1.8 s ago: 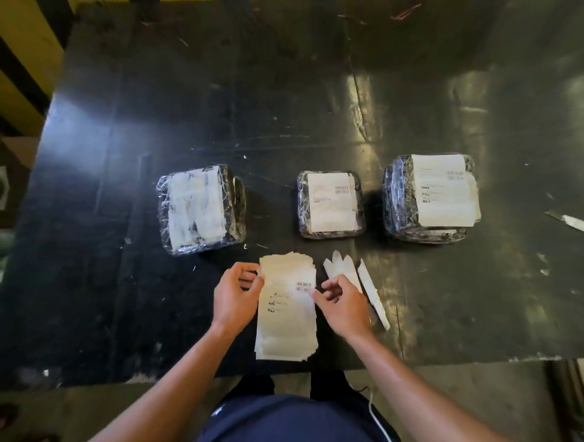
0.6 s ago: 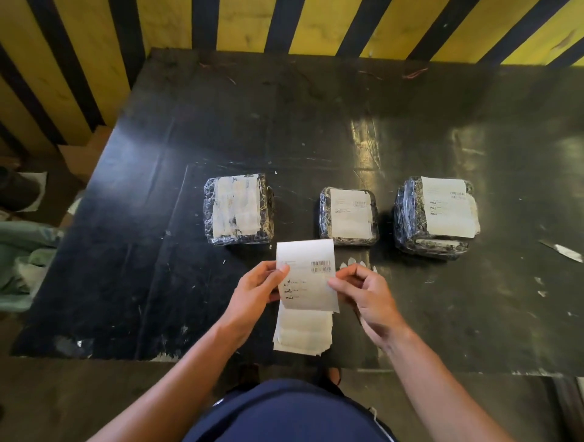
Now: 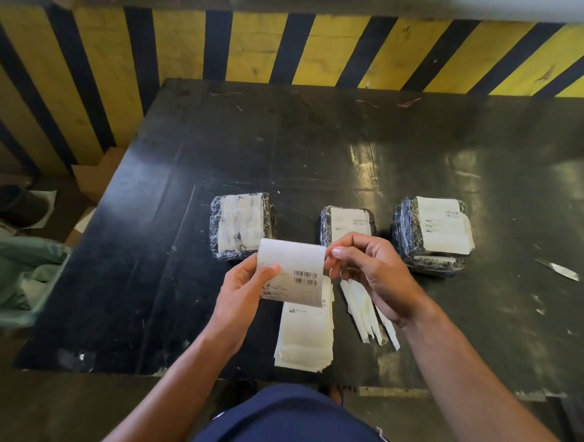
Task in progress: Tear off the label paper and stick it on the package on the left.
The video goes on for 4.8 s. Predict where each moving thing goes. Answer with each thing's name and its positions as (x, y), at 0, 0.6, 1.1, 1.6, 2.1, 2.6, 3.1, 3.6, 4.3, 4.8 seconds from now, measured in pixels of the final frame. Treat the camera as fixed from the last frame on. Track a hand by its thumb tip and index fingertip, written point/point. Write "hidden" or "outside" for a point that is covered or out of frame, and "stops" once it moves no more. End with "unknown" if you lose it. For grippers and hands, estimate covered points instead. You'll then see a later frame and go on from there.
white shipping label with three item rows: (292, 272) (293, 281) (295, 284) (311, 266) (333, 320) (309, 270) (280, 247) (241, 246) (291, 281) (301, 275)
glossy label backing paper: hidden hidden hidden hidden hidden (333, 296) (340, 256) (390, 269) (376, 302) (377, 299)
left hand: (272, 264)/(282, 257) (272, 269)/(285, 262) (278, 269)/(292, 262) (290, 263)/(286, 254) (309, 276)/(311, 269) (284, 264)/(292, 269) (237, 246)/(245, 244) (217, 241)/(224, 242) (264, 267)/(272, 268) (275, 264)/(282, 263)
right hand: (333, 250)/(327, 257) (330, 253)/(327, 264) (332, 256)/(330, 266) (323, 262)/(326, 272) (315, 268)/(312, 275) (324, 267)/(328, 278) (367, 269)/(373, 270) (431, 268)/(440, 274) (373, 307)/(377, 309) (353, 288)/(355, 288)

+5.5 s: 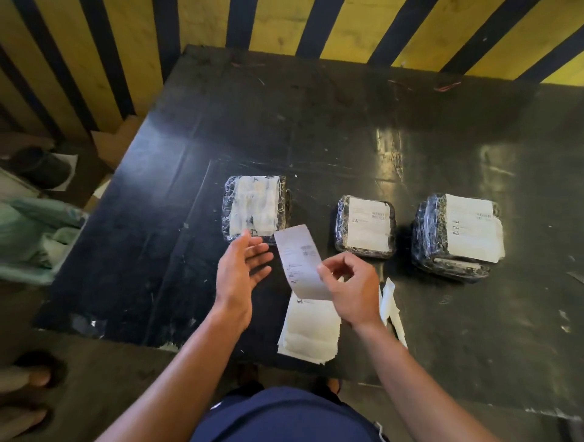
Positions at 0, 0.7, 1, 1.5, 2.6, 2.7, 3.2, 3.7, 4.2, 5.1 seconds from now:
white shipping label with three item rows: (302, 262) (266, 232) (254, 207) (252, 203) (249, 201) (252, 202) stops
left hand: (246, 235)/(261, 241) (248, 229)/(244, 234) (238, 200)/(234, 206) (238, 196)/(233, 201) (245, 230)/(244, 204) (245, 231)/(243, 203) (246, 231)/(244, 203) (245, 231)/(243, 203) (260, 249)/(256, 216) (250, 231)/(243, 202)
right hand: (318, 264)/(322, 269) (286, 230)/(290, 236) (273, 204)/(276, 207) (270, 200)/(272, 204) (254, 201)/(257, 178) (261, 199)/(266, 175) (270, 211)/(276, 187) (265, 244)/(268, 211) (268, 255)/(268, 217) (273, 257)/(268, 215)

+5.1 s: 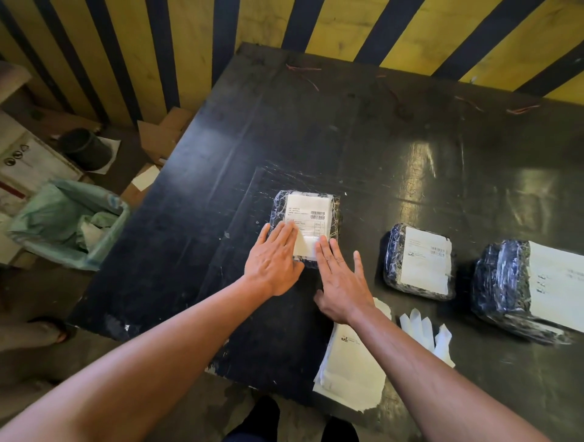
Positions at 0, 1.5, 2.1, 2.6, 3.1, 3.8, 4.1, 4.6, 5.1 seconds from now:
white shipping label with three item rows: (308, 223) (312, 204) (417, 222) (467, 256) (479, 276) stops
larger black plastic-wrapped package: (306, 226) (307, 217) (405, 227) (457, 258) (478, 280) stops
white shipping label with one item row: (352, 345) (352, 345) (352, 345) (352, 345) (357, 340) (369, 347) (387, 356) (386, 311) (398, 323)
left hand: (300, 255)/(294, 221) (283, 221)/(274, 223) (366, 237)/(354, 226) (404, 270)/(387, 252) (340, 338)/(332, 332) (343, 339)/(334, 334) (347, 334)/(334, 326) (380, 300)/(385, 290) (396, 300)/(396, 282)
right hand: (320, 287)/(321, 240) (325, 223)/(330, 242) (417, 253)/(416, 250) (451, 283)/(464, 278) (383, 357)/(396, 362) (388, 358)/(390, 367) (410, 367)/(412, 370) (436, 342)/(431, 335) (500, 323)/(490, 330)

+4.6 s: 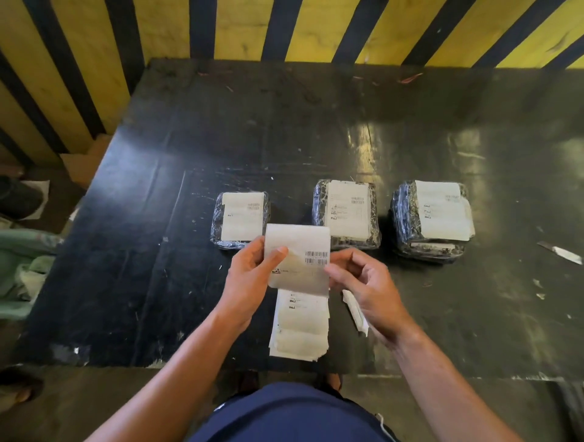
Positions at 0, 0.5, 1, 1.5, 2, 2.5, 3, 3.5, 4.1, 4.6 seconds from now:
white shipping label with one item row: (297, 259) (293, 258) (294, 261) (298, 261) (330, 278) (307, 245) (277, 236) (237, 255) (281, 276) (289, 274)
glossy label backing paper: hidden hidden hidden hidden hidden (330, 270) (346, 248) (408, 268) (372, 287) (373, 283)
left hand: (282, 246)/(286, 238) (277, 235)/(281, 224) (278, 239)/(287, 228) (284, 241)/(293, 242) (314, 251)/(309, 242) (280, 244)/(286, 250) (233, 244)/(240, 242) (215, 248)/(222, 248) (258, 268)/(264, 268) (265, 263)/(272, 263)
right hand: (327, 266)/(325, 263) (340, 226)/(334, 233) (340, 232)/(335, 241) (330, 236)/(328, 245) (318, 244)/(317, 251) (333, 245)/(334, 254) (377, 256)/(372, 256) (428, 266)/(426, 273) (368, 293)/(367, 293) (338, 288)/(341, 289)

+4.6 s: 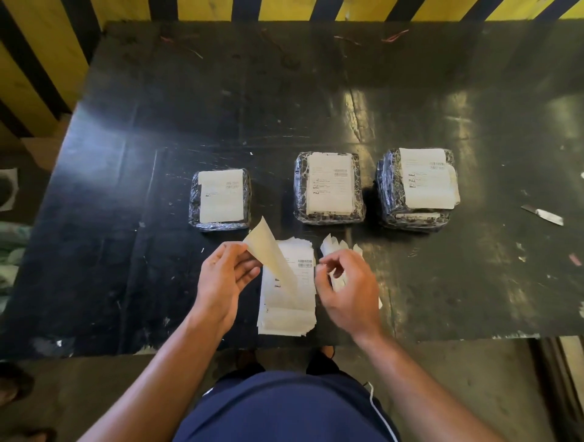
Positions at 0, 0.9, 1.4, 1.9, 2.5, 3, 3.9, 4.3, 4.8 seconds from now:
white shipping label with one item row: (270, 254) (273, 246) (241, 224) (218, 196) stops
left hand: (243, 245)/(250, 244) (240, 245)/(242, 246) (218, 224)/(217, 226) (200, 191)/(197, 195) (203, 191)/(200, 194) (201, 194)/(191, 189) (222, 223)/(212, 196) (220, 226)/(212, 196) (220, 235)/(212, 196)
right hand: (320, 266)/(323, 266) (294, 243)/(296, 245) (260, 219)/(262, 222) (234, 193)/(235, 194) (237, 193)/(238, 194) (238, 194)/(250, 192) (226, 192)/(226, 167) (233, 200)/(236, 181) (239, 224)/(242, 199)

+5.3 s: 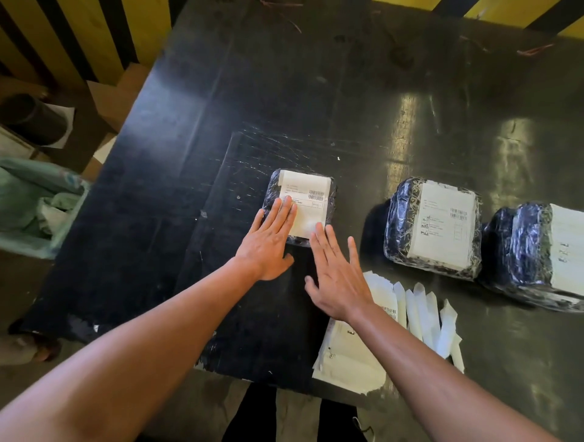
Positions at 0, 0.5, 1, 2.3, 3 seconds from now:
white shipping label with one item row: (302, 205) (301, 205) (303, 204) (301, 205) (374, 197)
smaller black plastic-wrapped package: (299, 208) (299, 208) (299, 208) (300, 208) (370, 202)
left hand: (293, 251)/(292, 203) (283, 266)/(287, 221) (286, 234)/(286, 208) (279, 215)/(265, 207) (340, 216)/(326, 199)
right hand: (306, 273)/(315, 228) (303, 272)/(310, 224) (305, 273)/(312, 224) (313, 220)/(331, 216) (391, 219)/(410, 208)

